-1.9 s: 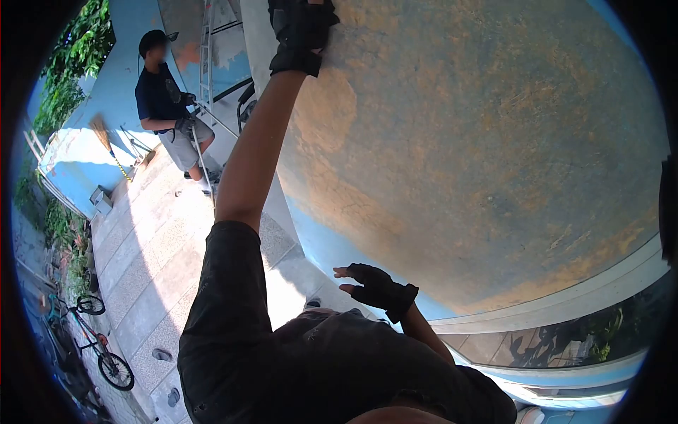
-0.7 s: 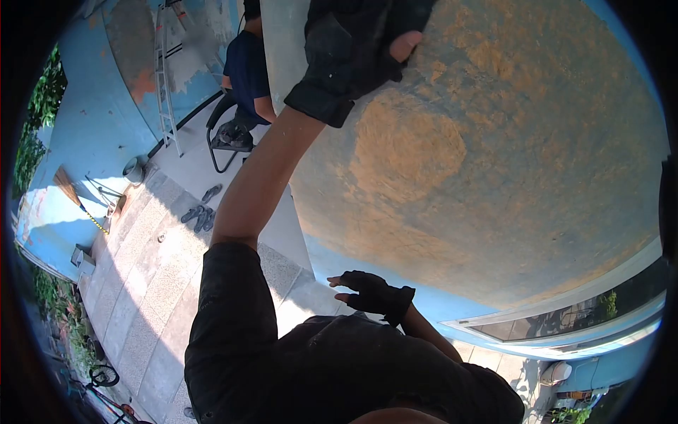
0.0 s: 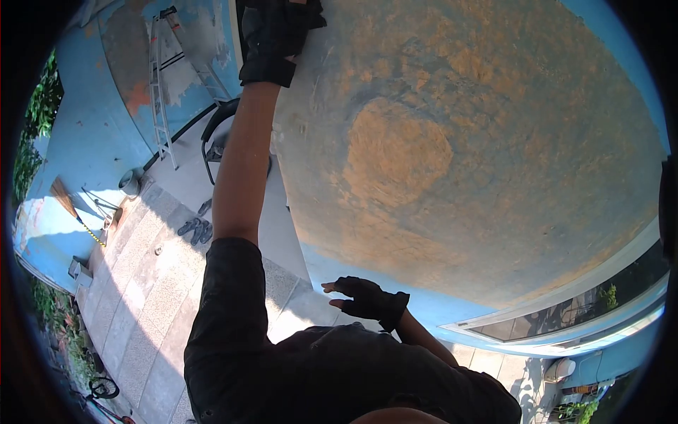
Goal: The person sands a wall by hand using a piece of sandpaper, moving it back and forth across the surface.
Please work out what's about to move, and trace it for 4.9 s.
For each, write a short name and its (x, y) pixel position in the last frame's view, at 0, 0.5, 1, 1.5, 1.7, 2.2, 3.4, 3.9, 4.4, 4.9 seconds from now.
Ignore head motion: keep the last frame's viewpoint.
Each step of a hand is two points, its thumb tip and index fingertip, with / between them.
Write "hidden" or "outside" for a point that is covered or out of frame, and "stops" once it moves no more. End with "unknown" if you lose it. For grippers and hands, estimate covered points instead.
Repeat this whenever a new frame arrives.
black sandpaper sheet: (297, 11) outside (279, 28) (285, 51) (360, 120) (364, 122) (299, 119) (306, 139) (356, 183) (356, 181)
left hand: outside outside (307, 45)/(272, 8) (315, 69)/(279, 30) (372, 148)/(351, 97) (367, 150)/(352, 101) (328, 141)/(294, 102) (330, 160)/(299, 124) (362, 206)/(353, 175) (374, 207)/(359, 175)
right hand: (332, 305)/(326, 287) (333, 309)/(327, 292) (330, 314)/(326, 298) (330, 315)/(325, 298) (328, 314)/(322, 298) (335, 290)/(327, 271) (333, 288)/(323, 266) (330, 300)/(319, 278) (331, 300)/(321, 279) (337, 301)/(328, 280)

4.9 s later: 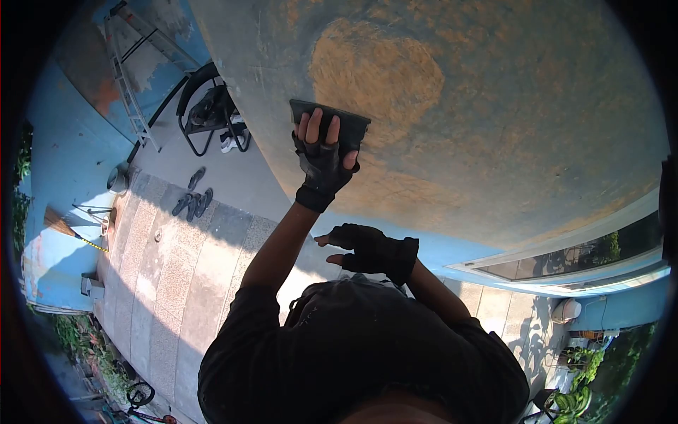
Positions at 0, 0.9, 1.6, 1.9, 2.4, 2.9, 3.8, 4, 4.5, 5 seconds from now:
black sandpaper sheet: (332, 124) (312, 140) (309, 163) (281, 161) (292, 178) (314, 192) (318, 195) (325, 195) (313, 188) (316, 191)
left hand: (356, 151)/(334, 116) (326, 155)/(299, 121) (324, 170)/(287, 151) (279, 164)/(263, 160) (283, 177)/(280, 174) (296, 183)/(299, 175) (306, 190)/(301, 186) (311, 194)/(299, 188) (300, 186)/(293, 184) (307, 188)/(298, 188)
right hand: (330, 262)/(318, 239) (339, 256)/(331, 235) (340, 261)/(332, 241) (352, 257)/(343, 238) (375, 258)/(366, 239) (376, 254)/(366, 236) (358, 250)/(350, 230) (355, 251)/(347, 230) (353, 256)/(345, 234) (386, 265)/(378, 246)

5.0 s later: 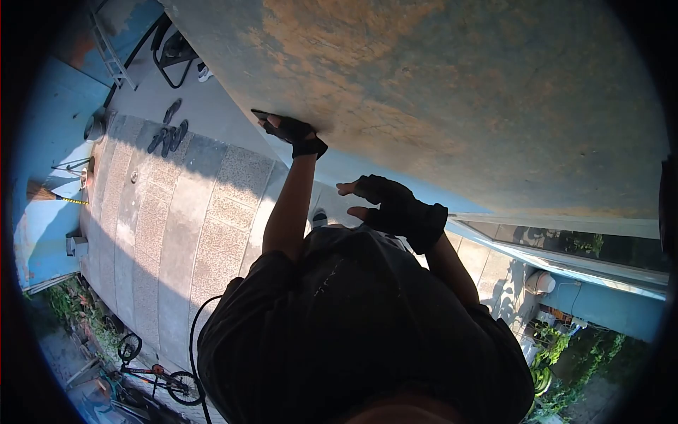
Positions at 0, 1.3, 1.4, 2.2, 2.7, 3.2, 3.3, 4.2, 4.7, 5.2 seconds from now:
black sandpaper sheet: (283, 120) (352, 144) (325, 138) (279, 122) (318, 139) (331, 136) (334, 137) (392, 155) (409, 161) (409, 165)
left hand: (271, 116)/(265, 116) (335, 139)/(309, 139) (312, 134)/(298, 131) (270, 118)/(259, 119) (300, 133)/(291, 125) (299, 128)/(307, 116) (303, 129)/(308, 120) (359, 142)/(378, 135) (376, 148)/(397, 147) (373, 149)/(389, 154)
right hand: (352, 215)/(345, 190) (394, 224)/(380, 200) (388, 220)/(374, 195) (325, 206)/(315, 180) (318, 198)/(310, 174) (342, 169)/(341, 164) (340, 181)/(338, 178) (390, 154)/(372, 158) (409, 162)/(397, 158) (410, 170)/(403, 161)

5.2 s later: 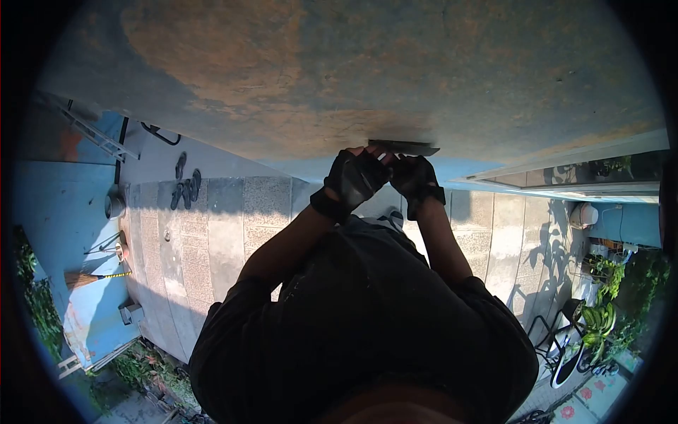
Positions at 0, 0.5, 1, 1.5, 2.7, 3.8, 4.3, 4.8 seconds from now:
black sandpaper sheet: (403, 147) (405, 148) (406, 146) (413, 146) (404, 149) (439, 151) (453, 150) (454, 150)
left hand: (358, 148)/(374, 147) (355, 134)/(372, 143) (357, 134)/(373, 141) (359, 142)/(378, 150) (378, 161)/(387, 146) (379, 176)/(390, 172) (385, 178)/(396, 175) (379, 177)/(390, 172)
right hand: (406, 152)/(395, 146) (385, 160)/(416, 155) (370, 154)/(395, 147) (371, 155)/(387, 140) (381, 165)/(411, 149) (434, 147)/(462, 150) (459, 151)/(480, 156) (468, 153)/(484, 153)

